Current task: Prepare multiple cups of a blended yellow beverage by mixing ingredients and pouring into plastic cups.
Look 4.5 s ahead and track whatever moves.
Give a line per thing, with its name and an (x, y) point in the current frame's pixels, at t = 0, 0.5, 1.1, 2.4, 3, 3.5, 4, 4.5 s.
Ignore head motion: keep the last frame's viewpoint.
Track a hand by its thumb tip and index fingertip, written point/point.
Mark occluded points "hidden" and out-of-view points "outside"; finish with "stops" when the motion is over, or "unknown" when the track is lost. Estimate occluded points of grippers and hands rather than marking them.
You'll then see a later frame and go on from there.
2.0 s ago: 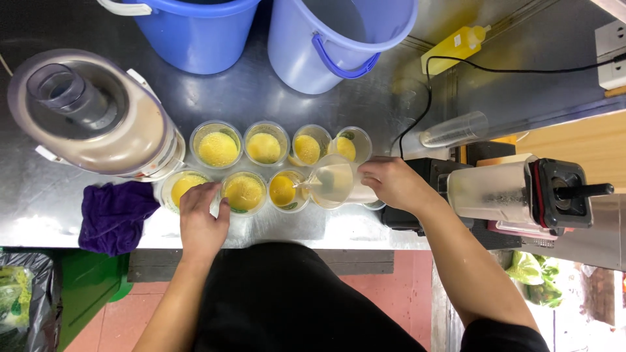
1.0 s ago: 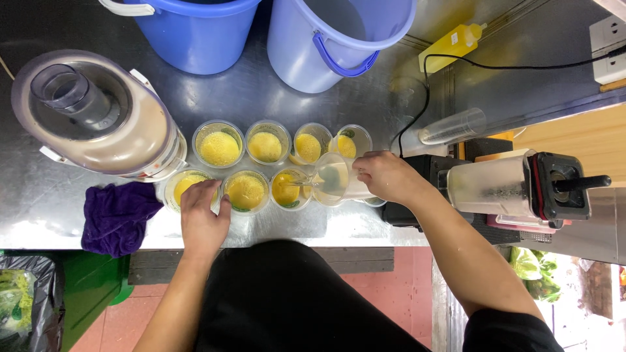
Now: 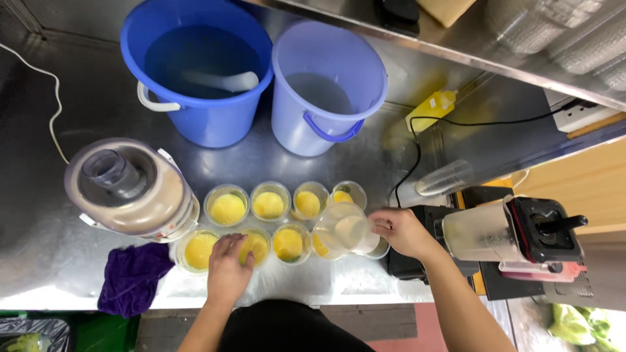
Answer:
clear plastic measuring jug: (345, 230) (363, 235) (373, 237) (362, 237) (358, 238) (356, 237) (362, 237) (360, 71)
left hand: (250, 254)/(244, 236) (269, 264)/(263, 245) (281, 278)/(275, 260) (268, 255)/(263, 237) (268, 256)/(262, 237) (265, 254)/(259, 237) (261, 253)/(256, 235) (252, 268)/(244, 250)
right hand: (372, 231)/(370, 220) (389, 233)/(387, 225) (390, 233)/(382, 226) (376, 232)/(369, 227) (369, 233)/(366, 231) (367, 229)/(364, 232) (381, 228)/(374, 221) (390, 88)/(394, 75)

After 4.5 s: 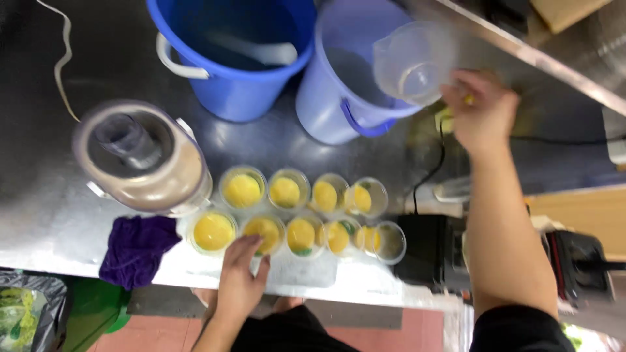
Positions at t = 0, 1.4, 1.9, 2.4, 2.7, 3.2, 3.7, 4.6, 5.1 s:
clear plastic measuring jug: (415, 65) (468, 116) (435, 206) (430, 225) (431, 243) (416, 245) (411, 239) (408, 237) (405, 236)
left hand: (264, 257)/(259, 237) (368, 210)/(369, 197) (386, 213)/(378, 229) (387, 204)/(363, 216) (404, 221)/(369, 221) (406, 226)/(377, 209) (406, 220)/(379, 205) stops
right hand: (444, 89)/(453, 75) (448, 151)/(461, 154) (400, 242)/(413, 234) (382, 291)/(388, 284) (388, 304)/(390, 297) (396, 308)/(398, 302) (431, 287)/(429, 281) (423, 288)/(419, 282) (419, 288)/(415, 281)

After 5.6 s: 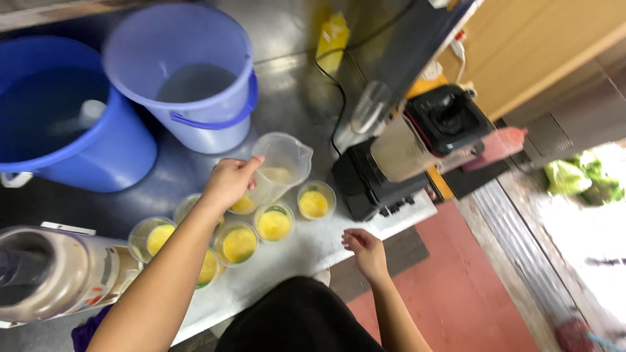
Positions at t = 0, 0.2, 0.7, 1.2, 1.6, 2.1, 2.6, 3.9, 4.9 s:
clear plastic measuring jug: (279, 166) (246, 105) (181, 69) (194, 92) (183, 82) stops
stack of clear plastic lids: hidden hidden hidden hidden hidden hidden hidden (272, 265) (231, 273)
left hand: (263, 160)/(251, 185) (225, 113)/(228, 143) (201, 78)/(218, 97) (221, 113)/(215, 122) (284, 176)/(279, 180) unknown
right hand: (350, 236)/(346, 232) (346, 239)/(342, 235) (351, 241)/(348, 241) (356, 181)/(354, 171) outside outside outside (285, 262)/(279, 229) (300, 220)/(296, 190)

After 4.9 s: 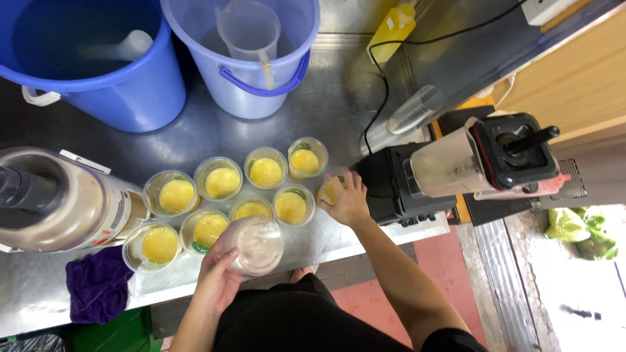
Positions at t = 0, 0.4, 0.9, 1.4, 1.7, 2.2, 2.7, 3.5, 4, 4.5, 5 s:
stack of clear plastic lids: (250, 246) (251, 231) (257, 222) (235, 242) (238, 224) (219, 228) (207, 235) (212, 239) (225, 235) (196, 251) (183, 257)
clear plastic lid: hidden hidden hidden hidden hidden (256, 168) (273, 162) (267, 162) stops
left hand: (236, 250)/(238, 227) (245, 235)/(238, 212) (248, 225)/(244, 202) (226, 244)/(223, 225) (232, 227)/(223, 208) (211, 228)/(207, 210) (198, 235)/(195, 216) (205, 239)/(202, 220) (220, 236)/(213, 216) (186, 257)/(185, 235) (180, 261)/(172, 238)
right hand: (322, 206)/(326, 175) (320, 189)/(332, 170) (297, 193)/(294, 148) (296, 171)/(303, 138) (282, 173)/(288, 139) (244, 195)/(234, 150) (254, 179)/(257, 145) (284, 230)/(277, 195) (258, 238)/(256, 197) (249, 243)/(233, 200) (248, 242)/(238, 206)

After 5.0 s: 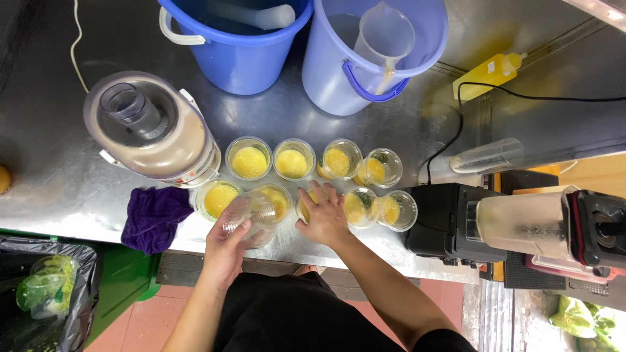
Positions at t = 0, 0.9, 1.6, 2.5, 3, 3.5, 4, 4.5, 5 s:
stack of clear plastic lids: (249, 220) (269, 214) (230, 222) (215, 213) (188, 225) (239, 210) (172, 217) (207, 222) (174, 234)
clear plastic lid: hidden hidden hidden (248, 161) (258, 146) (251, 150) stops
left hand: (249, 222)/(242, 199) (258, 220)/(252, 218) (212, 226)/(205, 228) (196, 221)/(191, 224) (178, 233)/(171, 236) (229, 217)/(224, 220) (167, 223)/(156, 227) (206, 225)/(198, 228) (163, 239)/(160, 242)
right hand: (298, 225)/(299, 189) (267, 243)/(262, 190) (277, 171)/(281, 140) (239, 177)/(237, 136) (237, 163)/(239, 132) (236, 239)/(226, 188) (252, 222)/(258, 185) (231, 228)/(234, 187) (203, 242)/(196, 192)

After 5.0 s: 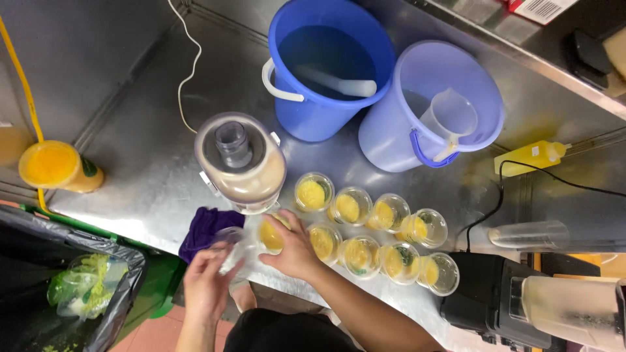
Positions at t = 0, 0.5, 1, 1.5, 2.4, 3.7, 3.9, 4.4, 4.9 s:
stack of clear plastic lids: (231, 252) (211, 251) (307, 123) hidden hidden hidden hidden hidden hidden
plastic cup of yellow drink: (274, 233) (274, 233) (274, 233) (290, 260) (416, 200) stops
plastic cup of yellow drink: (313, 193) (313, 193) (313, 193) (313, 193) (309, 178) (377, 189) stops
plastic cup of yellow drink: (424, 228) (424, 228) (424, 228) (424, 228) (424, 228) (413, 251) stops
plastic cup of yellow drink: (322, 242) (322, 242) (322, 242) (322, 242) (322, 242) (320, 234) (315, 232) (366, 252) (381, 250)
clear plastic lid: (428, 227) (428, 227) (428, 227) (428, 227) (428, 227) (418, 250) stops
clear plastic lid: (314, 191) (314, 191) (314, 191) (314, 191) (309, 176) (380, 187) stops
clear plastic lid: (323, 243) (323, 243) (323, 243) (323, 243) (323, 243) (322, 234) (317, 231) (370, 252) (385, 251)
clear plastic lid: (273, 233) (273, 231) (268, 239) (291, 260) (421, 198) stops
left hand: (221, 255)/(218, 257) (198, 256)/(194, 253) (300, 152)/(294, 139) outside (306, 196)/(295, 179) (310, 233)/(300, 210) (302, 238)/(292, 216) (347, 256)/(341, 225) (368, 249)/(358, 224)
right hand: (257, 265)/(260, 218) (252, 253)/(256, 215) (247, 264)/(248, 224) (284, 294)/(270, 236) (459, 194)/(454, 189) (406, 266)/(428, 232) (470, 264)/(471, 263) (399, 291)/(395, 288) (443, 283)/(439, 281)

